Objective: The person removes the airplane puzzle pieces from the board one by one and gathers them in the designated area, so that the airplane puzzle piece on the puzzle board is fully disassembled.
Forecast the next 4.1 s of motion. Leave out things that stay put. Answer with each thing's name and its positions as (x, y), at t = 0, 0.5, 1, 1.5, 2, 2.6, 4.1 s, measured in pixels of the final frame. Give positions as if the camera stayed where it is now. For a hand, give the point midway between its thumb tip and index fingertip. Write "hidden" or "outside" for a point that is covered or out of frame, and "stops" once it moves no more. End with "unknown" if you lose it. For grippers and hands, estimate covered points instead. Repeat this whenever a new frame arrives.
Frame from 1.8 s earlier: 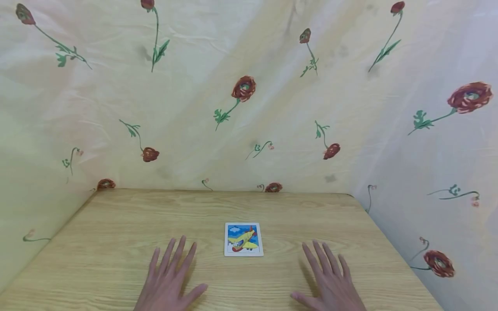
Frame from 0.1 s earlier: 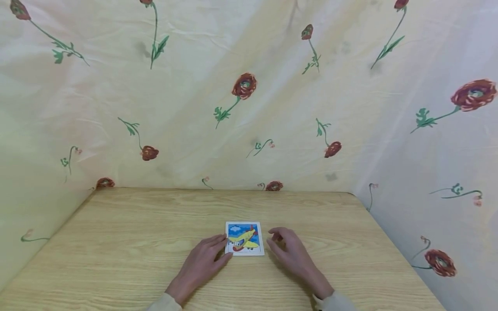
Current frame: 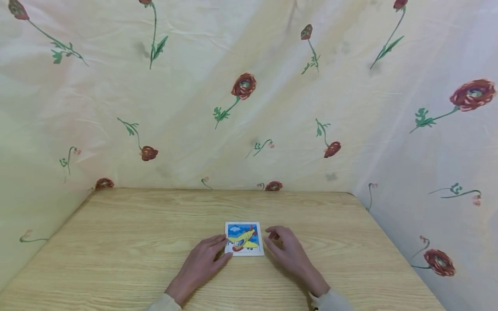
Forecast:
right hand: (273, 235) (258, 232) (243, 230) (240, 230) (238, 229) (239, 228) (240, 225)

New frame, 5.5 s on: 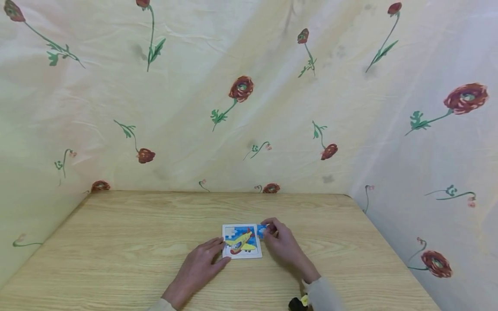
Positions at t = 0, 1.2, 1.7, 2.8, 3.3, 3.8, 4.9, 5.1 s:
blue corner puzzle piece with white cloud: (263, 231) (279, 235) stops
right hand: (271, 230) (287, 235) (282, 231) (248, 231) stops

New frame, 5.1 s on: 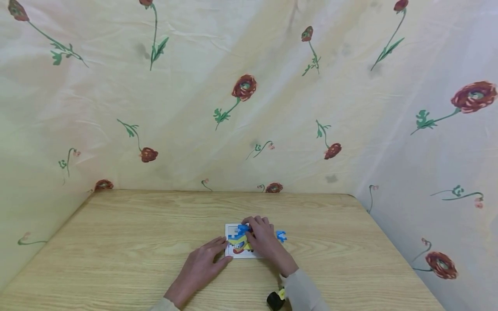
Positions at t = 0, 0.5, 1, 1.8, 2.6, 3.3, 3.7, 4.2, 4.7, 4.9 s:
blue sky edge puzzle piece: (244, 229) (244, 229) (252, 228) (277, 231) (296, 233) (298, 235) stops
right hand: (252, 229) (252, 229) (260, 229) (285, 231) (304, 233) (307, 235) (308, 236) (305, 234) (284, 237) (278, 236)

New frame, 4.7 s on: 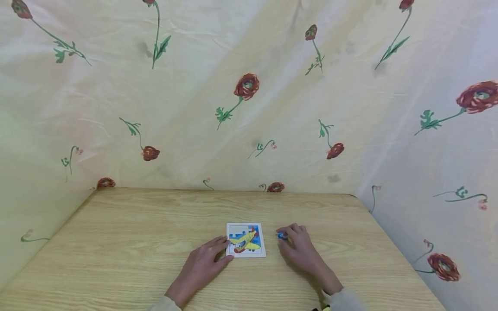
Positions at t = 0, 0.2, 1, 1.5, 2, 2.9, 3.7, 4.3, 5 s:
blue corner puzzle piece with red and yellow tail: (254, 231) (254, 231) (254, 231) (254, 230) (255, 228) (260, 227) (299, 229) (314, 232) (319, 235)
right hand: (286, 236) (279, 236) (266, 230) (265, 229) (262, 226) (269, 224) (307, 226) (324, 230) (328, 233)

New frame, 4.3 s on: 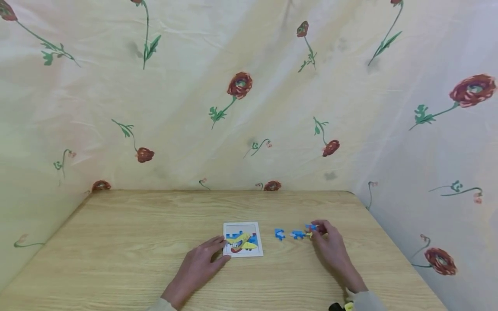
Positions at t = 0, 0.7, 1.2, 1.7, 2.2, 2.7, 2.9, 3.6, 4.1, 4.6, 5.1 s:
right hand: (321, 227) (325, 230) (324, 232) (325, 233) (322, 227) (297, 224) (286, 224) (257, 231) (246, 236) stops

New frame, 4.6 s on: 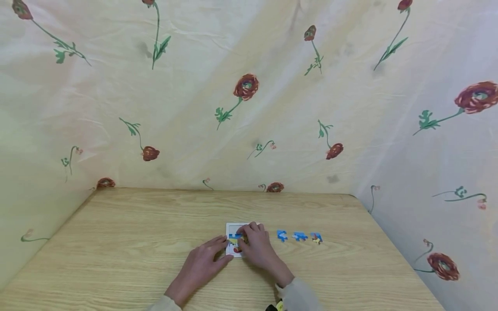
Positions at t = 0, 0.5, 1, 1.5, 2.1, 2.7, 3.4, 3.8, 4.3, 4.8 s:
blue edge puzzle piece with yellow wing: (234, 239) (234, 238) (234, 238) (234, 238) (234, 238) (234, 237) (239, 236) (251, 238) (267, 243) (281, 248)
right hand: (245, 238) (246, 237) (245, 237) (245, 236) (244, 236) (244, 235) (250, 232) (263, 235) (279, 240) (291, 246)

